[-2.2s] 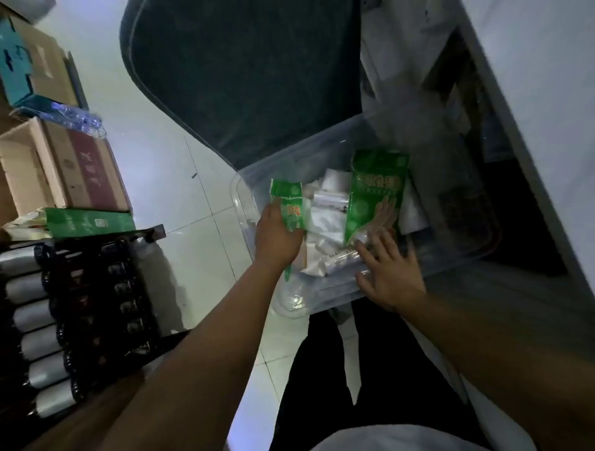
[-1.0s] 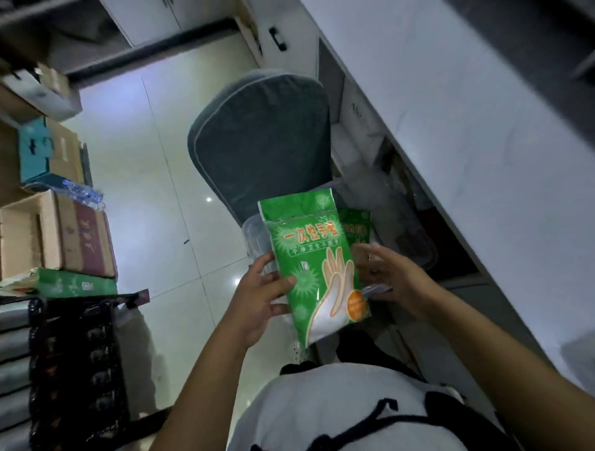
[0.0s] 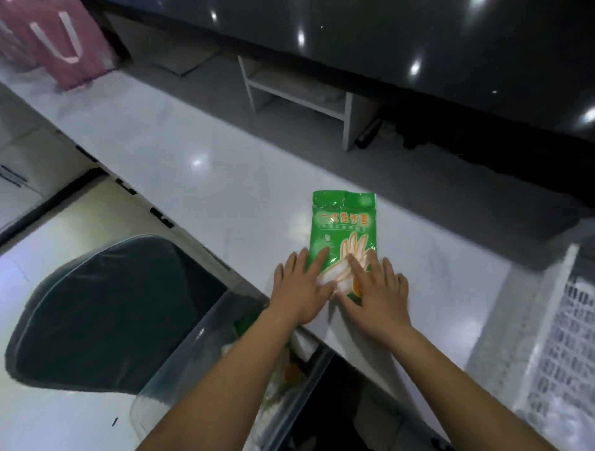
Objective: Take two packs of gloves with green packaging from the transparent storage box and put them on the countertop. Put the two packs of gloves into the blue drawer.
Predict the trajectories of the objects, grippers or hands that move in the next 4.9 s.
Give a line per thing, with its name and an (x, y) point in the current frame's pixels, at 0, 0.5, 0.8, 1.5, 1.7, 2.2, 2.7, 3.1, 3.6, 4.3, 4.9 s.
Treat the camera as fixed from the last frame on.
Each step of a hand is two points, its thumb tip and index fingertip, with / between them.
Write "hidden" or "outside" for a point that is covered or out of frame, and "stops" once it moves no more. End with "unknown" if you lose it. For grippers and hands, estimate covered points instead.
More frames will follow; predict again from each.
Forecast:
green glove pack: (249, 324) (249, 324) (249, 324) (251, 352) (226, 370) (130, 404) (234, 369) (337, 237) (342, 235) (335, 290) outside
left hand: (333, 279)/(324, 246) (215, 344)/(195, 334) (240, 432)/(232, 415) (262, 379)/(255, 371) (239, 394)/(236, 384) (150, 437)/(150, 410) (222, 396)/(226, 351) (314, 274)/(313, 242) (317, 253)/(305, 235) (314, 291)/(311, 270) outside/(361, 416)
right hand: (337, 287)/(350, 255) (244, 383)/(236, 330) (275, 437)/(278, 403) (286, 450)/(278, 410) (278, 449)/(276, 410) (211, 365)/(212, 354) (282, 364)/(280, 340) (339, 267)/(356, 229) (335, 271)/(352, 232) (360, 306)/(375, 270) outside

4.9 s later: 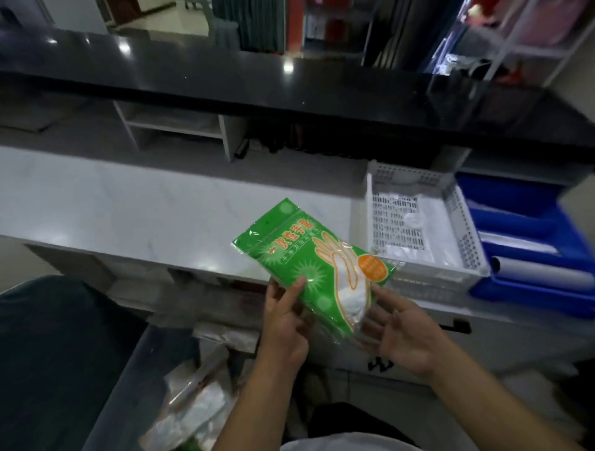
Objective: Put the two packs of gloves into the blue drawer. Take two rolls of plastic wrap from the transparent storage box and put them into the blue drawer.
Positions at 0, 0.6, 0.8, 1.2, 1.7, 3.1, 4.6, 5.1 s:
green glove pack: (314, 267) (433, 226) (492, 231) (546, 222) (549, 176) (515, 189) hidden hidden
left hand: (308, 280)/(295, 264) (363, 207)/(386, 214) (403, 182)/(416, 198) (488, 212)/(488, 195) (498, 173)/(508, 163) (504, 200)/(507, 178) (359, 376)/(312, 363) outside
right hand: (367, 290)/(351, 300) (487, 264)/(468, 252) (549, 248)/(522, 239) outside/(585, 218) outside/(593, 171) (535, 202)/(535, 187) (389, 350)/(355, 321) (304, 415)/(288, 377)

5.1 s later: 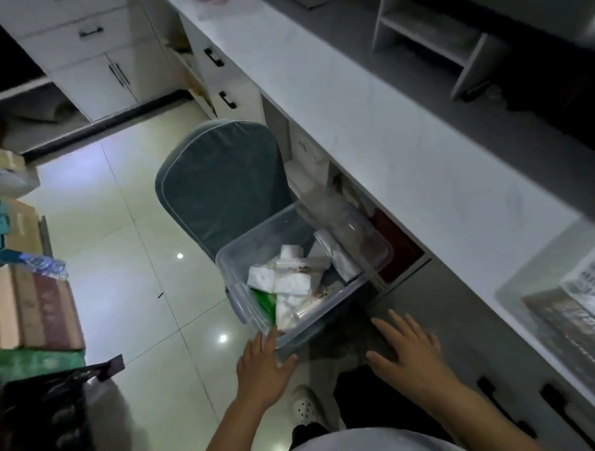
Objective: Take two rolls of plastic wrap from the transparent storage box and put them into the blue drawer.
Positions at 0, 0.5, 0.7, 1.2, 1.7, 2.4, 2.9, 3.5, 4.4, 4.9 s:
white plastic wrap roll: (302, 264) (302, 264) (302, 264) (309, 261) (302, 250) (324, 279) (331, 285) (356, 344) outside outside
cream plastic wrap roll: (316, 300) (316, 300) (316, 300) (316, 300) (316, 300) (318, 296) (324, 304) (327, 279) outside outside
left hand: (297, 352)/(274, 324) (277, 312)/(264, 290) (278, 301)/(269, 284) (289, 269)/(295, 256) (296, 266)/(296, 257) (298, 299)/(300, 292) (307, 314)/(306, 305) (311, 300)/(316, 291) outside outside
right hand: (369, 350)/(373, 315) (332, 290)/(335, 271) (327, 296)/(328, 281) (315, 302)/(319, 288) (314, 252)/(329, 239) (319, 295)/(337, 280) (320, 303)/(341, 287) (344, 350)/(372, 329) outside outside

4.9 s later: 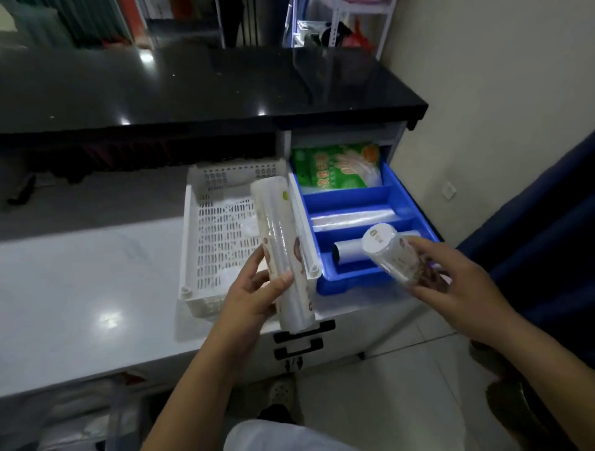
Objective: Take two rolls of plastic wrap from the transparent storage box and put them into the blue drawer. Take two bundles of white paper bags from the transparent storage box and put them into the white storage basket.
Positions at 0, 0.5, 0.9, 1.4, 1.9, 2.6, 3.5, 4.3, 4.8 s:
white plastic wrap roll: (398, 258) (375, 233) (382, 227) (400, 220) (432, 221) (432, 221) (432, 221) hidden hidden
cream plastic wrap roll: (283, 255) (297, 200) (287, 202) (348, 217) (390, 246) (362, 246) (362, 246) (362, 246) hidden
left hand: (293, 275)/(274, 238) (306, 202)/(296, 185) (304, 201)/(288, 186) (360, 215)/(355, 190) (389, 250)/(394, 221) (384, 200)/(378, 195) (362, 210)/(358, 228) outside outside
right hand: (407, 287)/(401, 240) (386, 256)/(363, 237) (377, 256)/(372, 258) (386, 257)/(372, 249) (419, 258)/(409, 253) (424, 241)/(421, 221) (393, 242)/(383, 225) outside outside

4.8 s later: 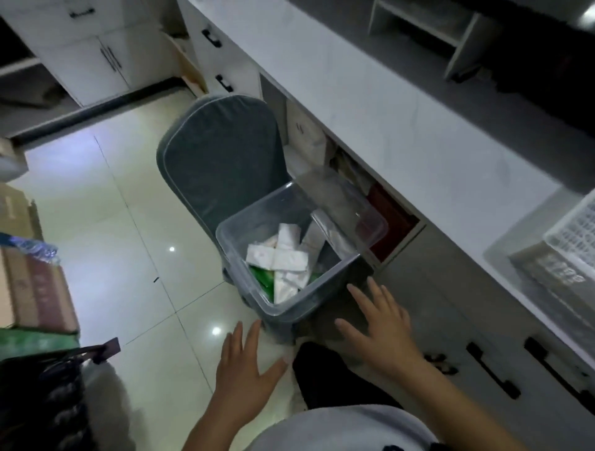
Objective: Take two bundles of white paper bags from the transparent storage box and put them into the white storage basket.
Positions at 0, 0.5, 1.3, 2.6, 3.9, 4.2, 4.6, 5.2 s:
bundle of white bags: (277, 259) (277, 259) (282, 262) (345, 257) (348, 220) (326, 187) (275, 199) (362, 281)
bundle of white bags: (333, 234) (333, 234) (333, 234) (333, 234) (297, 215) (302, 197) (260, 219) (337, 286)
left hand: (287, 354)/(256, 316) (277, 261)/(266, 238) (272, 254)/(280, 251) (314, 226)/(315, 225) (290, 206)/(284, 200) (292, 184)/(292, 177) (253, 199)/(256, 186) (347, 259)/(355, 249)
right hand: (341, 322)/(351, 284) (320, 259)/(325, 243) (319, 256)/(325, 246) (351, 259)/(353, 251) (355, 233)/(355, 221) (323, 201)/(322, 194) (276, 217)/(273, 203) (341, 332)/(354, 313)

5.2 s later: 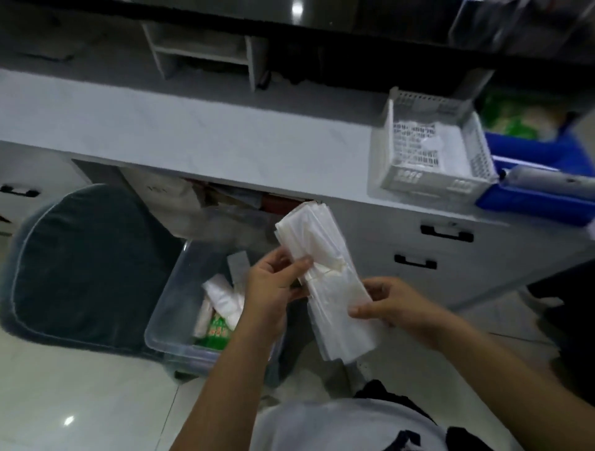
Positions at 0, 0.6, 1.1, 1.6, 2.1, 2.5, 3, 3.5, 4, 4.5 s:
bundle of white bags: (340, 265) (567, 193) outside outside (553, 137) (547, 144) (556, 135) (556, 135) (556, 135) hidden
bundle of white bags: (324, 284) (526, 210) outside (594, 95) (549, 133) (543, 140) (554, 129) (554, 129) (554, 129) hidden
left hand: (314, 259)/(311, 248) (500, 191)/(459, 150) (577, 113)/(565, 54) (552, 95)/(582, 82) (509, 135)/(521, 130) (504, 144)/(507, 141) (519, 148)/(521, 126) (531, 132)/(511, 109) (500, 175)/(461, 157) (384, 265)/(344, 249)
right hand: (350, 313)/(343, 293) (541, 241)/(525, 229) outside outside (571, 143)/(552, 138) (561, 151)/(540, 148) (547, 152)/(552, 133) (563, 133)/(551, 120) (529, 161)/(493, 147) (423, 253)/(398, 232)

